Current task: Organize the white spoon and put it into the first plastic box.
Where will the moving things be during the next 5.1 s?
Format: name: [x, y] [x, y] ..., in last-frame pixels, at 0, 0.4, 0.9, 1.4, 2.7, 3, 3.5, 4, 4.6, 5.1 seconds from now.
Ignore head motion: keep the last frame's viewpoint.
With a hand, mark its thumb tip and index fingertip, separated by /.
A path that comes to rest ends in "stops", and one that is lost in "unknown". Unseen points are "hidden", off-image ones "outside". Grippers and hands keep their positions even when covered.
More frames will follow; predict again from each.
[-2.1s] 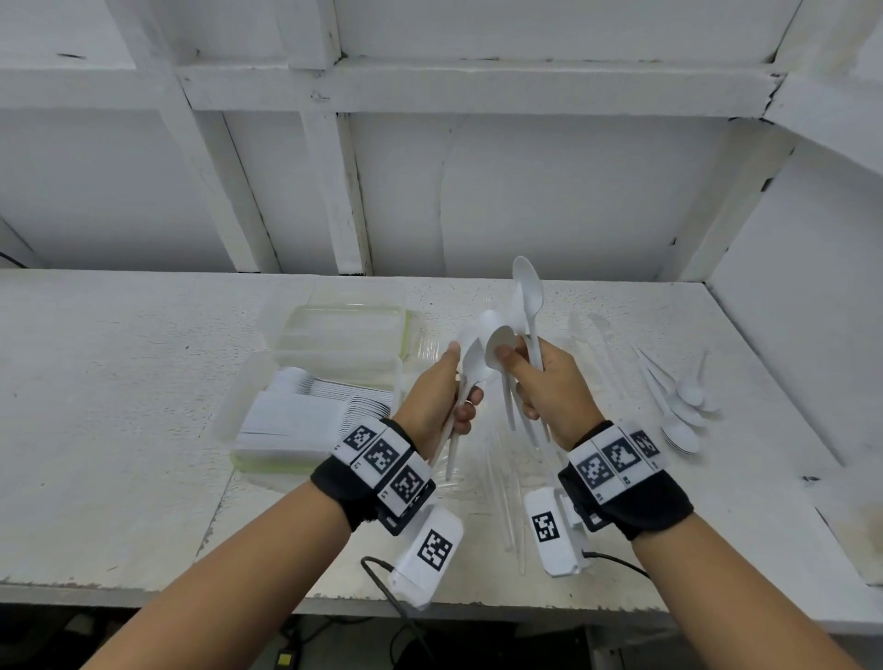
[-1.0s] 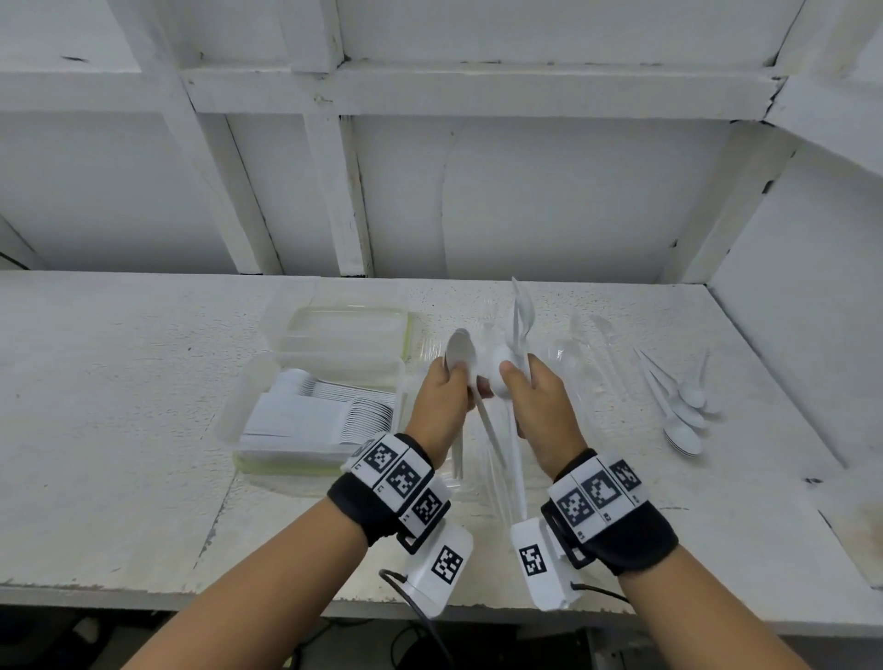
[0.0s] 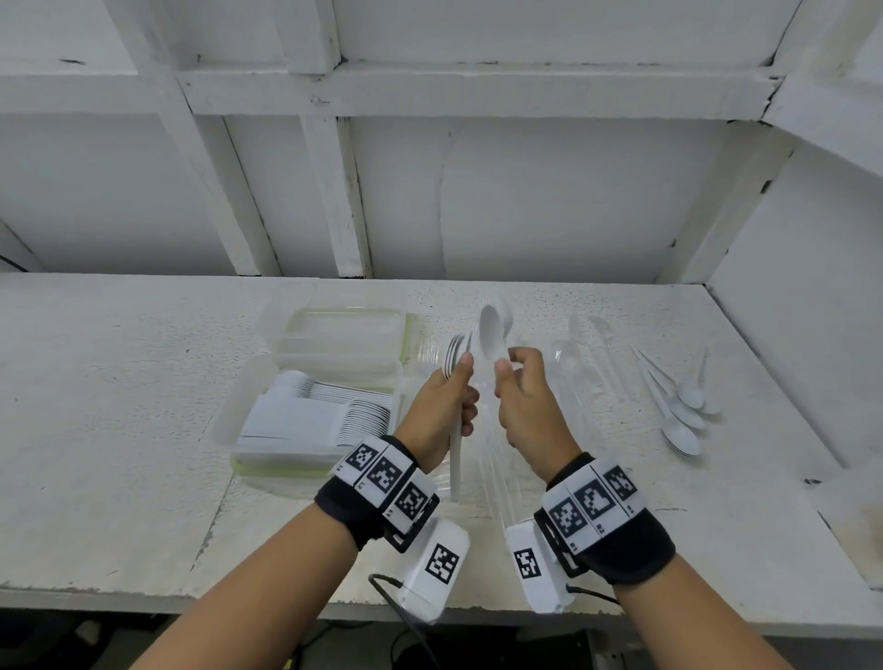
bunch of white plastic spoons: [469, 390] [472, 398] [467, 399] [460, 393] [462, 390] [471, 401] [463, 417] [464, 365] [375, 381] [328, 400]
left hand: [470, 350]/[478, 375] [462, 340]/[485, 360] [456, 340]/[483, 359] [463, 358]/[467, 359] [456, 346]/[488, 378] [454, 345]/[498, 361] [429, 324]/[456, 343] [437, 340]/[468, 355] [401, 360]/[399, 389] [357, 398]/[353, 392]
right hand: [497, 357]/[496, 354] [493, 369]/[497, 339] [484, 368]/[480, 350] [497, 382]/[491, 347] [460, 379]/[451, 351] [465, 380]/[459, 352] [445, 395]/[435, 367] [460, 374]/[453, 341] [417, 340]/[413, 330] [353, 388]/[363, 383]

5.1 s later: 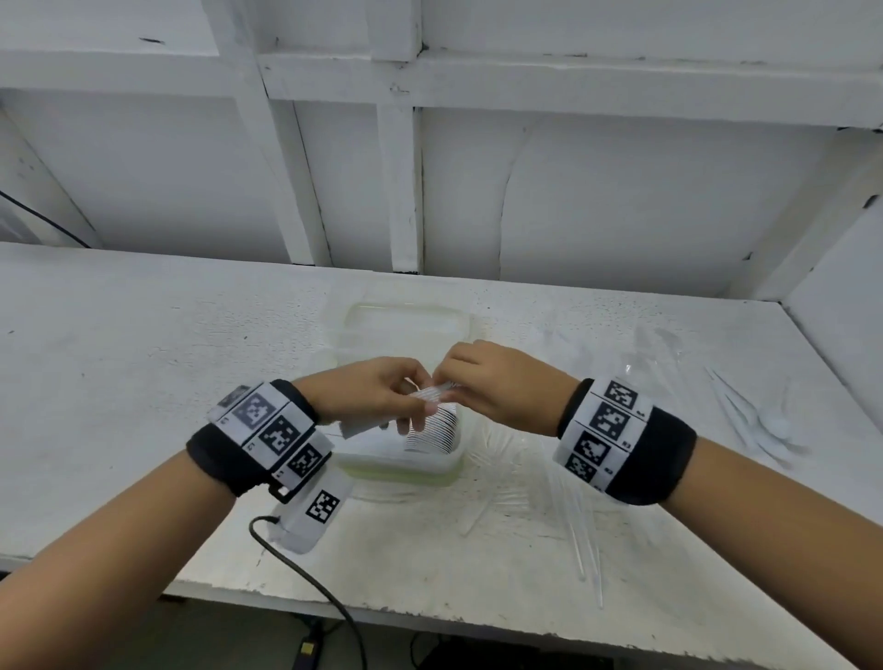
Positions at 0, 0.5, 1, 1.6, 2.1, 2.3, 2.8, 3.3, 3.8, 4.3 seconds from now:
bunch of white plastic spoons: [407, 405] [377, 373] [380, 383] hidden hidden hidden hidden hidden hidden hidden
bunch of white plastic spoons: [757, 421] [757, 421] [757, 421] [757, 421] [757, 421] [757, 421] [757, 421] [718, 449] [752, 428] [701, 426]
left hand: [438, 405]/[432, 398] [313, 357]/[305, 348] [310, 368]/[314, 363] [306, 364]/[310, 359] [484, 304]/[492, 304] [640, 349]/[645, 351] [714, 431]/[712, 435] [659, 392]/[662, 396] [723, 534]/[725, 501] [645, 308]/[659, 327]
right hand: [437, 395]/[440, 389] [402, 367]/[408, 362] [398, 389]/[406, 386] [400, 387]/[403, 381] [574, 349]/[558, 353] [684, 389]/[673, 400] [721, 476]/[721, 430] [694, 431]/[687, 430] [775, 376]/[769, 382] [720, 448]/[691, 427]

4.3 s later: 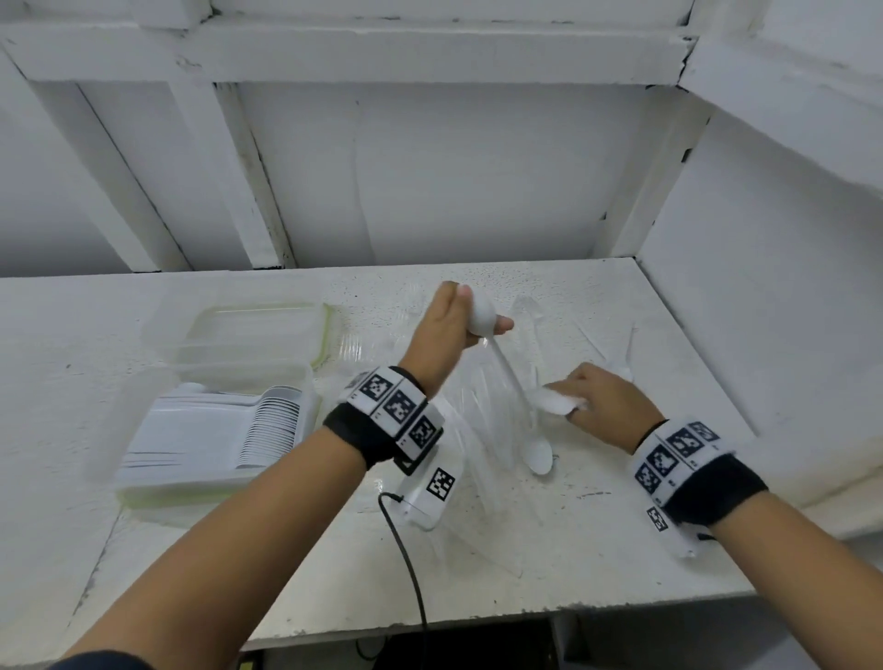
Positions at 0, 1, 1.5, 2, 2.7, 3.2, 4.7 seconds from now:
bunch of white plastic spoons: [535, 391] [590, 360] [602, 366] [611, 323] [562, 332] [506, 345] [419, 381]
left hand: [461, 283]/[475, 301] [527, 388]/[498, 404] [512, 369]/[503, 372] [511, 310]/[513, 313] [518, 350]/[507, 325] [417, 321]/[413, 353] [384, 381]/[411, 416]
right hand: [563, 407]/[540, 390] [592, 360]/[585, 367] [615, 386]/[619, 363] [599, 318]/[615, 327] [553, 312]/[549, 345] [524, 298]/[501, 314] [408, 345]/[428, 357]

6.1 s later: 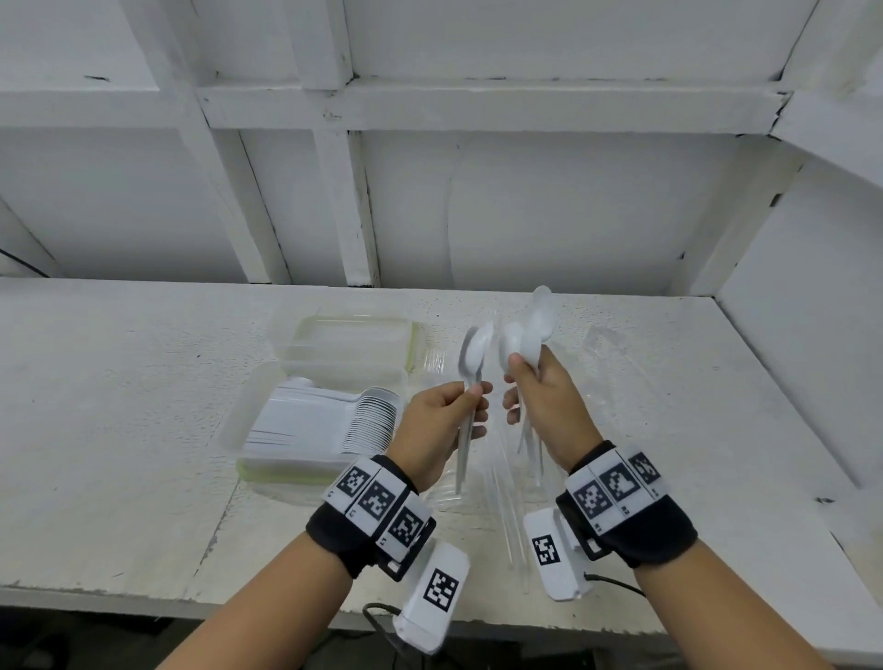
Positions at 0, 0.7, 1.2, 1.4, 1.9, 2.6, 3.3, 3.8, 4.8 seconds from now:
bunch of white plastic spoons: [504, 387] [485, 390] [469, 398] [473, 399] [474, 403] [460, 390] [385, 414] [343, 432] [358, 359]
left hand: [479, 386]/[496, 392] [469, 384]/[484, 394] [481, 385]/[489, 391] [478, 383]/[487, 390] [481, 388]/[504, 390] [465, 370]/[481, 373] [398, 422]/[397, 414] [360, 428]/[362, 440] [309, 349]/[306, 349]
right hand: [511, 352]/[503, 352] [506, 346]/[515, 343] [487, 373]/[492, 394] [481, 368]/[483, 378] [483, 350]/[497, 360] [478, 333]/[447, 348] [393, 419]/[400, 405] [374, 419]/[369, 410] [400, 360]/[402, 349]

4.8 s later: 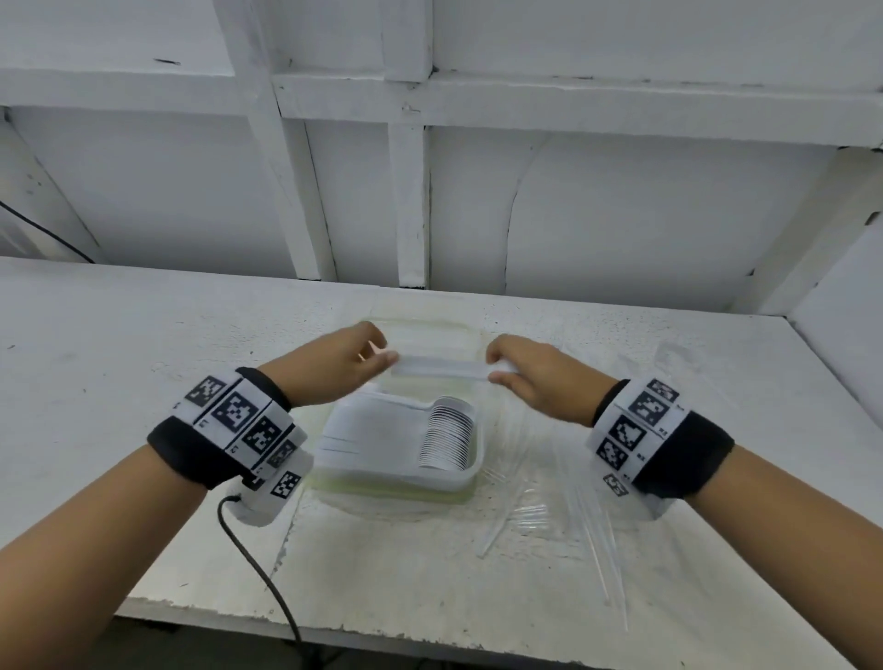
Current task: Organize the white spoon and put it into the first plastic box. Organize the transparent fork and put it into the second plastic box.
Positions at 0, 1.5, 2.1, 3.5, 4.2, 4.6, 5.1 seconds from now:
bunch of white plastic spoons: [441, 367] [398, 377] [417, 342] [407, 402] hidden hidden hidden
left hand: [393, 354]/[386, 353] [394, 403]/[398, 406] [402, 391]/[398, 401] [392, 403]/[390, 410] [387, 405]/[394, 396] [522, 429]/[524, 430] [583, 461]/[562, 455]
right hand: [488, 370]/[486, 358] [421, 384]/[424, 371] [448, 357]/[450, 346] [419, 398]/[417, 392] [435, 377]/[428, 381] [598, 441]/[583, 434] [620, 492]/[619, 472]

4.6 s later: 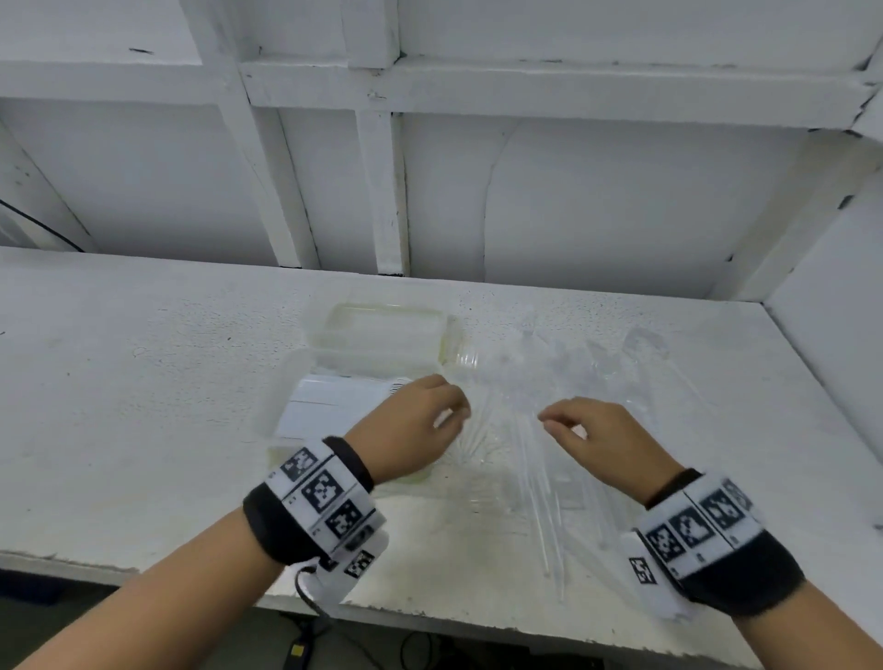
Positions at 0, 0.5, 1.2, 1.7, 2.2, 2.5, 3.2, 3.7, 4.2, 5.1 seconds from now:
bunch of transparent plastic forks: hidden [588, 462] [572, 439] [597, 424] [587, 428] [594, 418] [548, 418] [590, 415] [591, 404] [577, 343]
transparent plastic forks: hidden [491, 423] [491, 423] [496, 408] [493, 410] [487, 414] [473, 387] [496, 433] [496, 400] [491, 383]
left hand: [467, 410]/[472, 412] [537, 443]/[519, 437] [501, 425]/[502, 436] [492, 411]/[486, 403] [491, 410]/[490, 423] [497, 424]/[494, 443] [480, 388]/[479, 404] [523, 450]/[500, 466] [520, 412]/[502, 423] [505, 387]/[507, 409]
right hand: [545, 423]/[535, 416] [571, 473]/[574, 453] [543, 423]/[552, 419] [604, 398]/[590, 393] [575, 410]/[586, 429] [595, 399]/[587, 396] [505, 424]/[526, 429] [587, 398]/[578, 405] [568, 382]/[572, 393] [541, 344]/[558, 364]

